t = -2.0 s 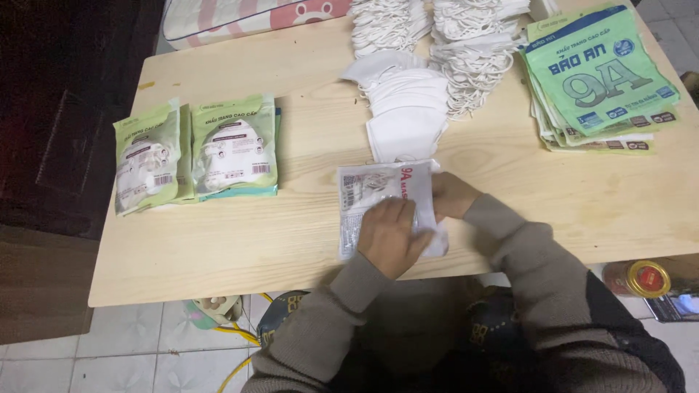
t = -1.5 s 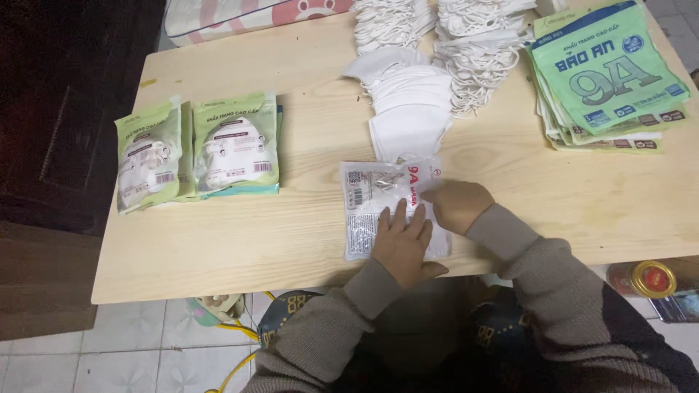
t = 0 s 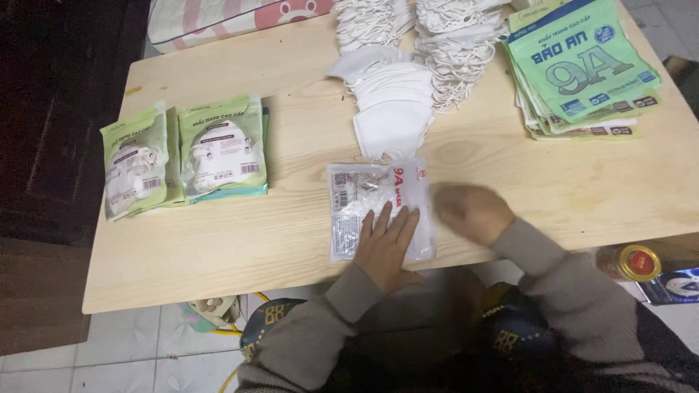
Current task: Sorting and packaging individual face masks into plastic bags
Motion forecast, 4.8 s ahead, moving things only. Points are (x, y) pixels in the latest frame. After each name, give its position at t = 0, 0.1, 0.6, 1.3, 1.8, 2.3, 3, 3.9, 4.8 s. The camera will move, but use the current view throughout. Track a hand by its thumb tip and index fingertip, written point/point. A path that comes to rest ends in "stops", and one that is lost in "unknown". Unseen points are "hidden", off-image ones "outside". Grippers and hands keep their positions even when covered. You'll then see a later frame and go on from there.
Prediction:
white 9A MASK bag: (381, 211) (380, 213) (379, 223) (361, 216) (323, 200) (306, 158) (227, 137) (223, 133) (223, 133)
small stack of white masks: hidden hidden hidden hidden hidden hidden (281, 156) (354, 127) (336, 149)
left hand: (422, 281)/(417, 211) (414, 286)/(419, 219) (406, 270)/(416, 240) (297, 199)/(319, 193) (249, 193)/(269, 182) (208, 208)/(164, 205) (242, 212)/(229, 198) (315, 164)/(314, 152) (342, 151)/(351, 144)
right hand: (436, 212)/(434, 202) (439, 192)/(444, 172) (422, 183)/(426, 166) (396, 175)/(390, 166) (377, 185)/(368, 185) (330, 172)/(330, 162) (240, 141)/(252, 138) (400, 131)/(407, 99) (380, 147)/(380, 140)

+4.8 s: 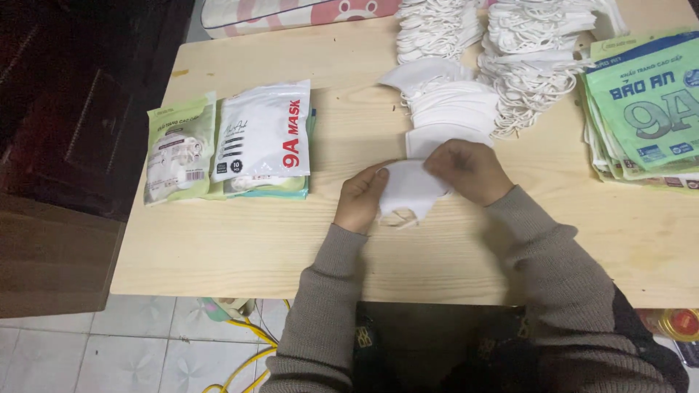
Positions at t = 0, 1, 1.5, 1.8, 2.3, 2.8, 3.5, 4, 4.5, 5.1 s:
small stack of white masks: (408, 188) (395, 179) (400, 189) (404, 192) (370, 172) (397, 195) (382, 188) (393, 191) stops
white folded face mask: (435, 139) (444, 153) (417, 182) (410, 185) hidden hidden hidden hidden hidden hidden
white folded face mask: hidden hidden (425, 145) (425, 145) (425, 145) (434, 153) (437, 149) (404, 184) hidden hidden
left hand: (387, 169)/(396, 162) (366, 169)/(372, 163) (366, 172)/(375, 166) (369, 170)/(379, 163) (339, 166)/(343, 158) (365, 172)/(371, 166) (360, 171)/(367, 166) (365, 169)/(372, 164) stops
right hand: (427, 169)/(428, 162) (466, 141)/(471, 132) (432, 169)/(434, 162) (425, 172)/(428, 165) (435, 156)/(442, 145) (449, 153)/(457, 128) (460, 131)/(464, 122) (420, 163)/(421, 157) (422, 154)/(422, 153) (450, 162)/(469, 118)

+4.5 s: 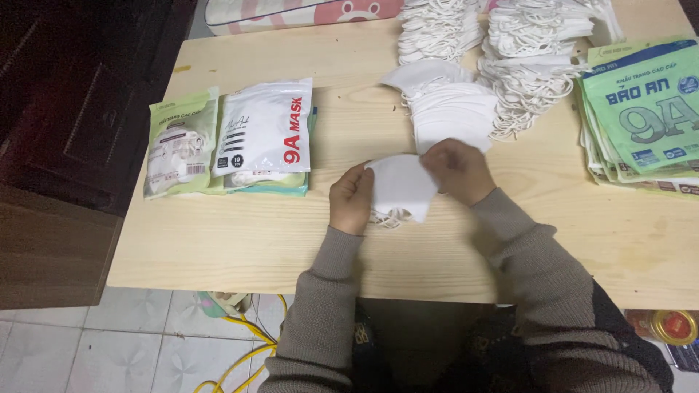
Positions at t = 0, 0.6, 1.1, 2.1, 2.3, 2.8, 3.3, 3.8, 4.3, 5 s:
white folded face mask: (450, 130) (450, 130) (446, 146) (420, 188) (414, 192) hidden hidden hidden hidden hidden
white folded face mask: hidden hidden hidden (452, 130) (452, 130) (452, 130) (452, 130) (452, 130) (453, 134) (405, 176)
left hand: (368, 170)/(374, 163) (370, 171)/(376, 165) (372, 172)/(378, 165) (371, 171)/(378, 165) (372, 172)/(380, 164) (373, 171)/(380, 163) (368, 171)/(374, 163) (370, 182)/(383, 174) (369, 178)/(374, 166) (373, 167)/(378, 163)
right hand: (424, 155)/(424, 154) (452, 163)/(471, 120) (455, 158)/(468, 135) (424, 169)/(423, 164) (418, 171)/(418, 166) (416, 172)/(416, 168) (412, 180)/(415, 158) (469, 146)/(480, 124) (484, 123)/(486, 125) (430, 161)/(430, 157)

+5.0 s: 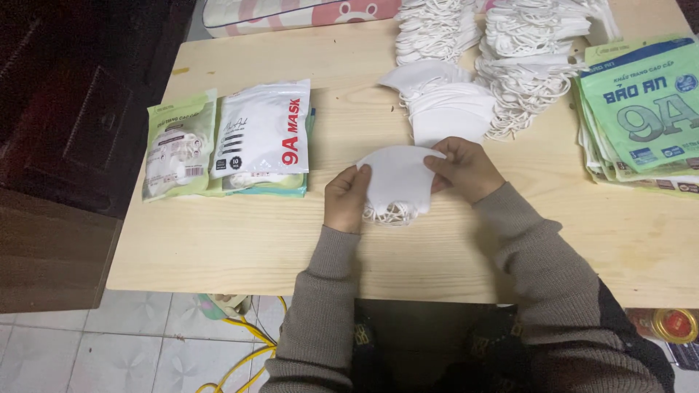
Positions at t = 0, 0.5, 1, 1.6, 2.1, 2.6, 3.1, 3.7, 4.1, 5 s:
small stack of white masks: (393, 188) (396, 190) (392, 190) (390, 188) (397, 188) (396, 189) (399, 191) (394, 193) (401, 188) (415, 195)
white folded face mask: (448, 124) (448, 124) (442, 131) (451, 122) (403, 176) hidden hidden hidden hidden hidden
white folded face mask: hidden hidden hidden hidden (444, 126) (444, 126) (444, 136) (416, 170) (407, 181) hidden
left hand: (369, 168)/(374, 163) (369, 172)/(373, 171) (368, 171)/(373, 170) (363, 170)/(369, 170) (363, 169)/(372, 167) (370, 171)/(376, 170) (372, 173)/(379, 171) (373, 170)/(380, 170) (370, 168)/(380, 168) (388, 174)/(393, 174)
right hand: (426, 161)/(426, 157) (458, 153)/(475, 106) (464, 141)/(476, 115) (488, 112)/(491, 109) (430, 160)/(427, 158) (449, 141)/(452, 132) (470, 128)/(474, 119) (432, 155)/(431, 153) (421, 167)/(421, 166) (453, 134)/(463, 105)

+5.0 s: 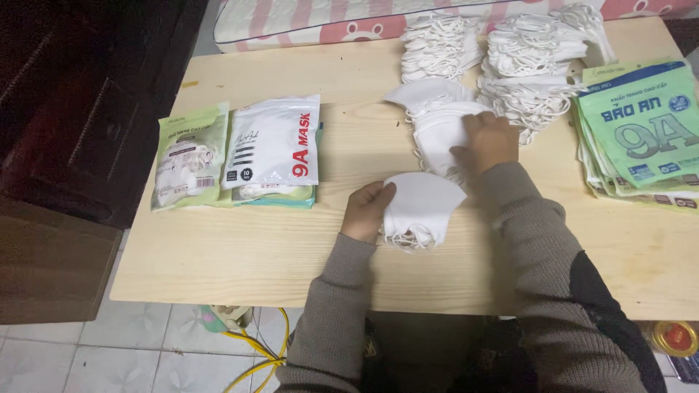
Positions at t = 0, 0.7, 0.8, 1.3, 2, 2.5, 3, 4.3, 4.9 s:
small stack of white masks: (419, 206) (420, 211) (418, 211) (402, 209) (412, 208) (416, 208) (414, 209) (406, 208) (409, 204)
white folded face mask: (444, 142) (444, 142) (440, 154) (451, 178) (417, 201) hidden hidden hidden hidden
white folded face mask: hidden hidden hidden hidden (442, 145) (442, 145) (440, 150) (417, 187) hidden
left hand: (393, 185)/(399, 185) (398, 189)/(402, 188) (396, 191)/(401, 190) (387, 188)/(392, 187) (391, 187)/(396, 187) (393, 187)/(396, 187) (391, 188)/(395, 186) (377, 184)/(383, 182) (383, 185)/(387, 181)
right hand: (456, 148)/(465, 120) (459, 155)/(461, 136) (455, 158)/(458, 148) (458, 160)/(458, 156) (431, 171)/(433, 168) (454, 165)/(466, 126) (453, 169)/(468, 131) (436, 178)/(435, 175) (441, 159)/(449, 152)

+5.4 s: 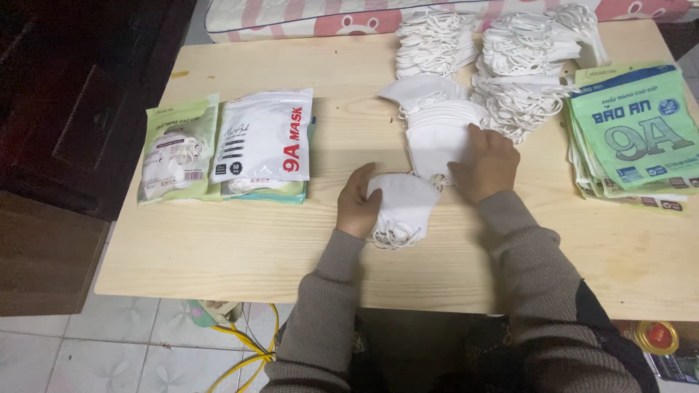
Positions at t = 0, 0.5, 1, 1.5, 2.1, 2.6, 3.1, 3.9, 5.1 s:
white folded face mask: (438, 147) (440, 145) (407, 193) hidden hidden hidden hidden hidden hidden
white folded face mask: hidden hidden (438, 144) (438, 144) (437, 150) (410, 180) (403, 189) hidden hidden
white folded face mask: hidden hidden hidden hidden hidden (437, 136) (437, 136) (435, 151) (403, 194)
left hand: (379, 189)/(372, 163) (374, 190)/(384, 179) (379, 179)/(384, 180) (373, 181)/(378, 183) (376, 179)/(375, 176) (370, 174)/(377, 172) (370, 173)/(377, 169) (372, 177)/(377, 175) (375, 181)/(378, 176)
right hand: (454, 164)/(472, 126) (470, 134)/(470, 131) (424, 175)/(421, 171) (449, 163)/(467, 124) (466, 137)/(467, 137) (437, 158)/(435, 154) (424, 168)/(423, 167) (462, 144)/(465, 142) (444, 155)/(452, 136)

